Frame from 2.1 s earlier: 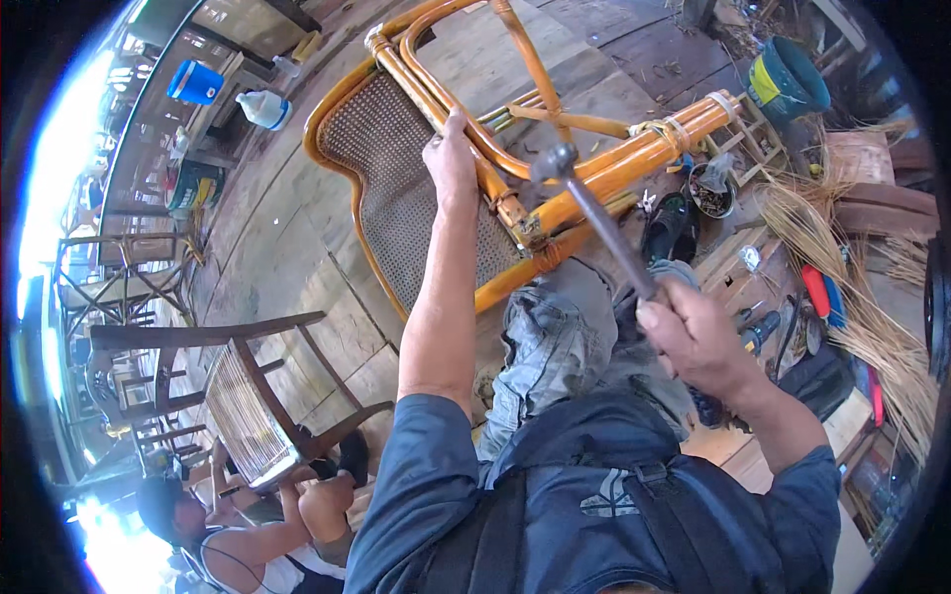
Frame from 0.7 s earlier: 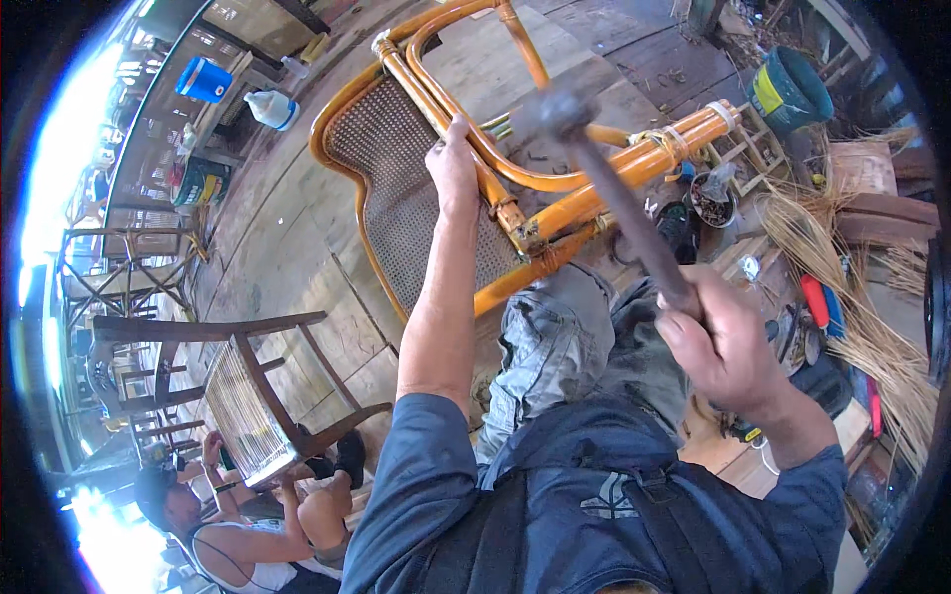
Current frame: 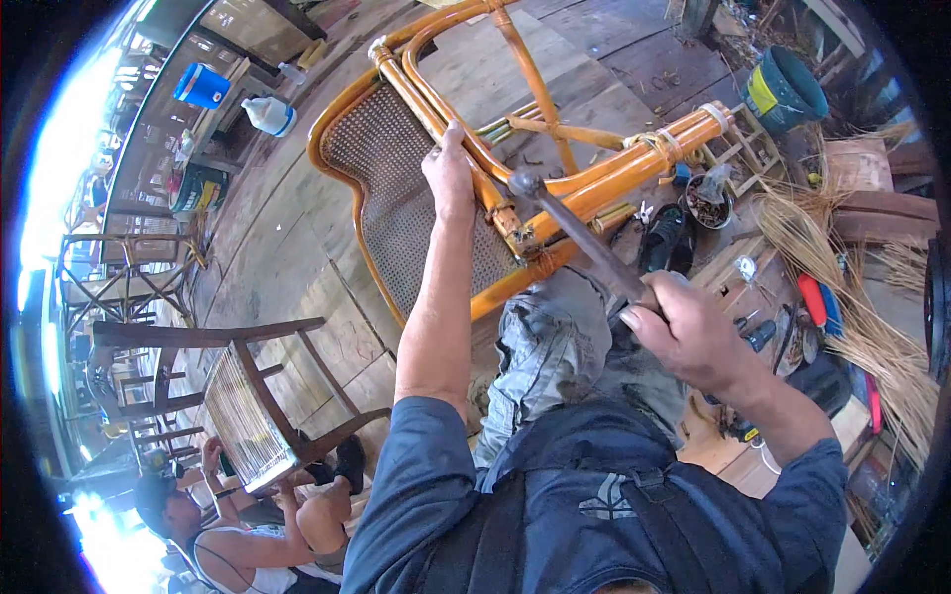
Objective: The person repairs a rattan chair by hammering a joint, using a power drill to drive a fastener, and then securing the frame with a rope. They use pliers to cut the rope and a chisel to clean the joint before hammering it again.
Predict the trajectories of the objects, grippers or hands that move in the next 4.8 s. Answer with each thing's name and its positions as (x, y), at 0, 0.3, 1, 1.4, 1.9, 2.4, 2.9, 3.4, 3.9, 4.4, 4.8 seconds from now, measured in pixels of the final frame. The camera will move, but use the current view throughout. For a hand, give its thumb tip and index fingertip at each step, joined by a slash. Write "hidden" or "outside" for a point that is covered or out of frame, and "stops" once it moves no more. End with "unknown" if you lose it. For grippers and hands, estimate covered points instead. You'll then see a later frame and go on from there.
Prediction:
orange rattan chair: (484, 163) (483, 159) (485, 165) (482, 164) (484, 164) (481, 164) (481, 164) (472, 192) (486, 186) (484, 182) (479, 182)
hammer with black grip: (602, 260) (592, 276) (616, 281) (593, 279) (604, 268) (604, 263) (616, 272) (627, 286) (652, 336) (703, 397) (684, 399)
left hand: (455, 125)/(474, 139) (456, 122)/(474, 137) (456, 118)/(474, 134) (454, 122)/(472, 136) (455, 120)/(470, 135) (454, 119)/(470, 133) (455, 120)/(469, 132) (463, 117)/(481, 126) (445, 100)/(442, 111) (438, 99)/(428, 124) (459, 109)/(453, 125)
right hand: (631, 319)/(648, 306) (624, 327)/(644, 313) (632, 328)/(651, 327) (616, 319)/(638, 317) (623, 323)/(642, 309) (630, 331)/(650, 319) (624, 336)/(645, 319) (658, 311)/(657, 318) (650, 337)/(644, 354) (697, 396)/(691, 407) (677, 420)/(683, 419)

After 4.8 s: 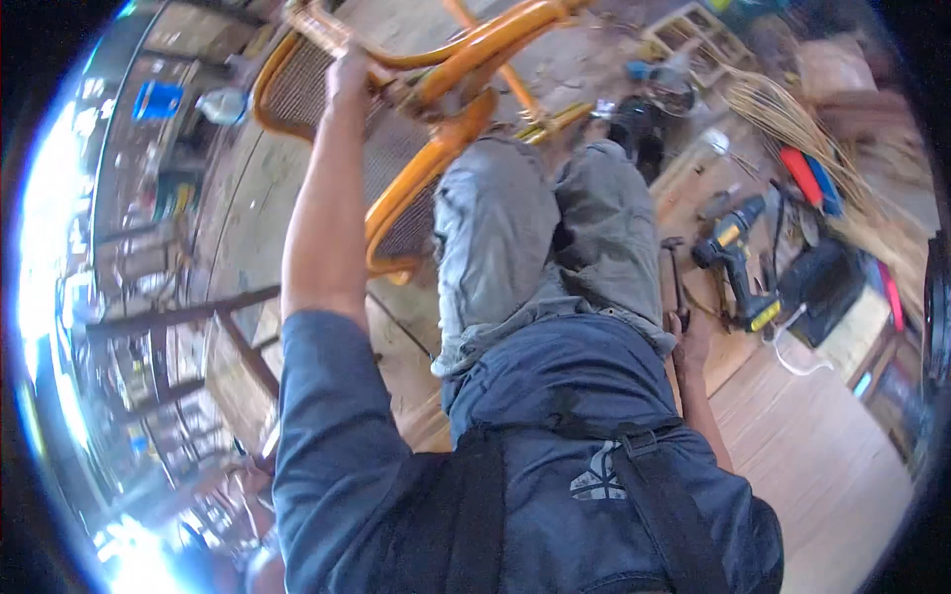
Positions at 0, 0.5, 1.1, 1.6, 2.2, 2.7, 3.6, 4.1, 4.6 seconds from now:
orange rattan chair: (409, 97) (417, 76) (394, 59) (367, 72) stops
grey and yellow cordless drill: (733, 249) (733, 249) (754, 221) (698, 55) (301, 35) (308, 33) (322, 45) (317, 42) (310, 51)
left hand: (373, 38)/(376, 56) (357, 52)/(367, 58) (365, 68)/(392, 73) (400, 135)/(460, 165) (363, 60)/(432, 45) (362, 65)/(449, 64) (344, 82)/(443, 52) (357, 68)/(442, 48) (351, 69)/(413, 49)
right hand: (677, 316)/(684, 316) (733, 269)/(755, 245) (755, 260)/(778, 235) (737, 169)/(743, 140) (479, 43)/(458, 44) (406, 60)/(444, 50) (467, 83)/(494, 84) (491, 54)/(494, 76) (489, 57)/(488, 80)

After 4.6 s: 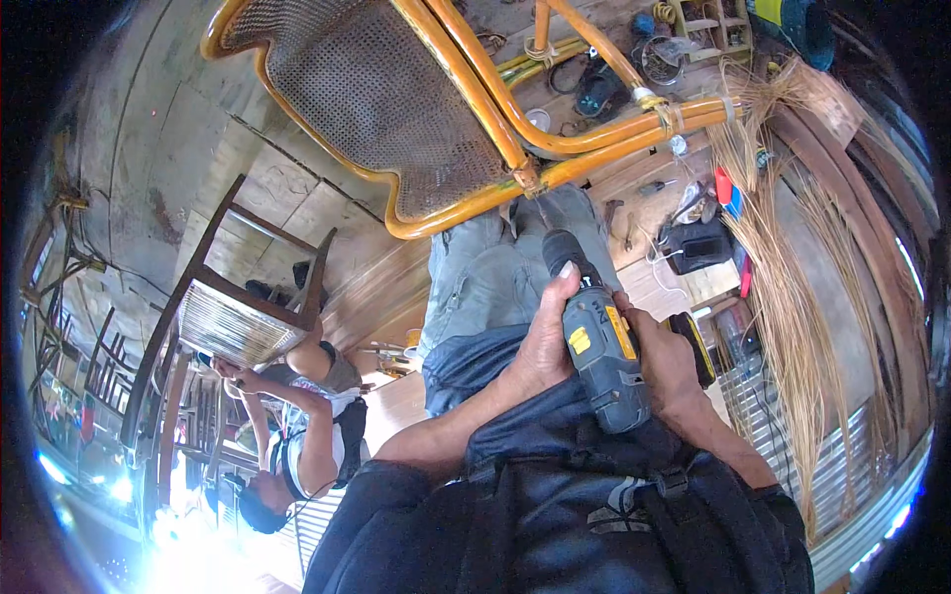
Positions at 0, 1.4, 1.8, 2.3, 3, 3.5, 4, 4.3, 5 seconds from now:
grey and yellow cordless drill: (600, 342) (599, 330) (595, 326) (600, 325) (601, 320) (641, 332) (670, 264) (654, 262) (647, 226)
left hand: (566, 263)/(613, 295) (557, 250)/(600, 279) (551, 240)/(604, 274) (552, 238)/(603, 270) (553, 245)/(603, 271) (584, 270)/(623, 287) (547, 285)/(532, 264) (481, 316)/(505, 327) (517, 217)/(507, 196)
right hand: (637, 341)/(622, 297) (633, 326)/(620, 288) (630, 328)/(618, 290) (631, 324)/(620, 287) (631, 318)/(620, 278) (654, 343)/(660, 291) (659, 298)/(689, 266) (648, 290)/(673, 265) (635, 239)/(657, 228)

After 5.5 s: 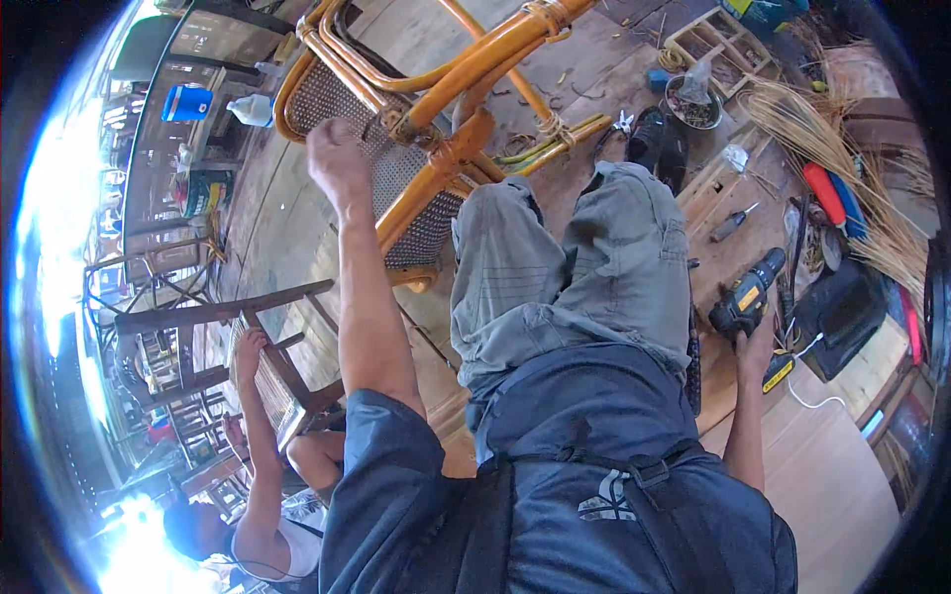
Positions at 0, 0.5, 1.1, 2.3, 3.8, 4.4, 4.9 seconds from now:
orange rattan chair: (423, 111) (423, 111) (432, 124) (437, 118) (431, 100) (405, 124) (408, 122)
left hand: (336, 122)/(334, 126) (344, 88)/(363, 100) (370, 109)/(398, 103) (374, 106)/(406, 97) (360, 210)/(364, 209) (299, 209)/(301, 207) (391, 237)/(378, 238)
right hand: (744, 333)/(773, 300) (766, 323)/(789, 296) (568, 68)/(566, 41) (520, 38)/outside outside (579, 28)/(566, 27) (570, 89)/(566, 95)

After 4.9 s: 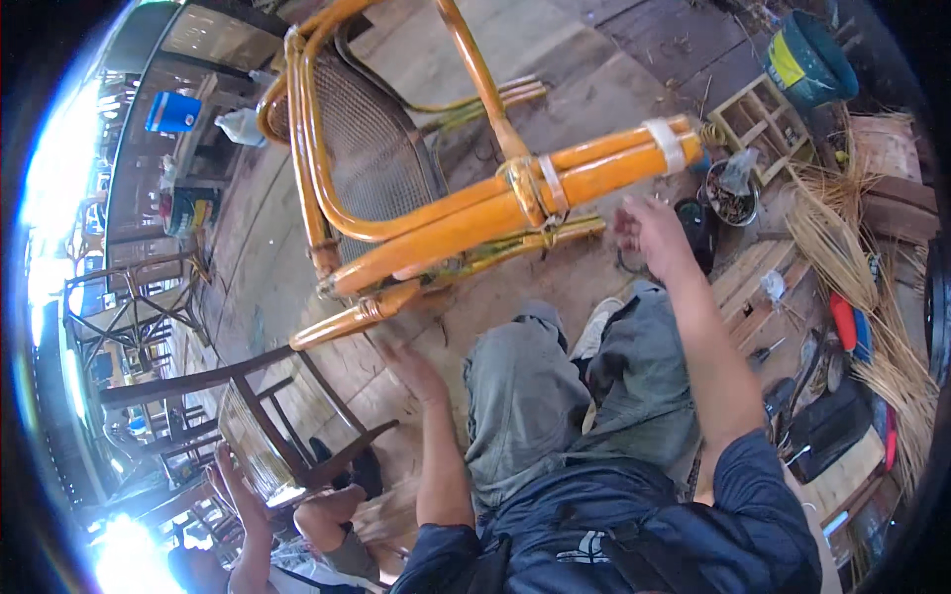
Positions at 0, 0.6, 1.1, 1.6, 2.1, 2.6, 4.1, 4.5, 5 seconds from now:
orange rattan chair: (416, 178) (432, 224) (476, 231) (464, 189) (441, 181) (439, 173) (434, 173) (429, 154) (426, 144)
left hand: (400, 341)/(383, 334) (534, 280)/(528, 269) (503, 223)/(509, 226) (509, 217)/(518, 220) (501, 218)/(512, 222) (500, 221)/(506, 232) (504, 230)/(508, 238) (501, 223)/(505, 233) (498, 212)/(507, 223)
right hand: (626, 198)/(618, 202) (589, 227)/(597, 227) (613, 240)/(621, 239) (689, 218)/(691, 214) (776, 411)/(775, 412) (676, 476)/(689, 463) (707, 474)/(711, 473) (717, 467)/(717, 464) (716, 446)/(717, 445)

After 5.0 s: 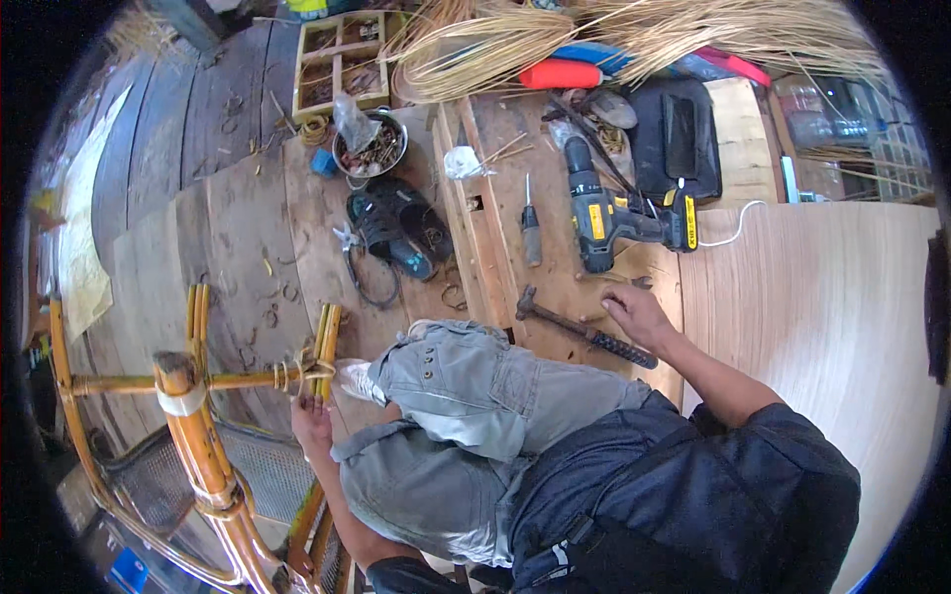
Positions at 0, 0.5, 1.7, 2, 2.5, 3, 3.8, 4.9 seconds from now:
orange rattan chair: (201, 453) (215, 453) (205, 460) (205, 460) (205, 460) (205, 460) (224, 465) (219, 467)
grey and yellow cordless drill: (605, 217) (605, 217) (583, 219) (578, 251) (577, 255) (595, 249) (634, 233) hidden
snips with dark looped handles: (364, 267) (364, 267) (364, 267) (364, 267) (364, 267) (364, 267) (364, 267) (399, 322)
left hand: (288, 395)/(302, 390) (296, 394)/(312, 393) (360, 376)/(366, 379) (359, 380)/(365, 383) (372, 393)/(376, 394) (394, 384)/(396, 383) (421, 490)/(422, 488) (316, 367)/(318, 359)
right hand: (608, 305)/(609, 301) (689, 283)/(686, 279) (616, 233)/(612, 199) (603, 276)/(616, 223) (604, 280)/(617, 228) (620, 278)/(629, 226) (393, 255)/(399, 249) (422, 323)/(416, 324)

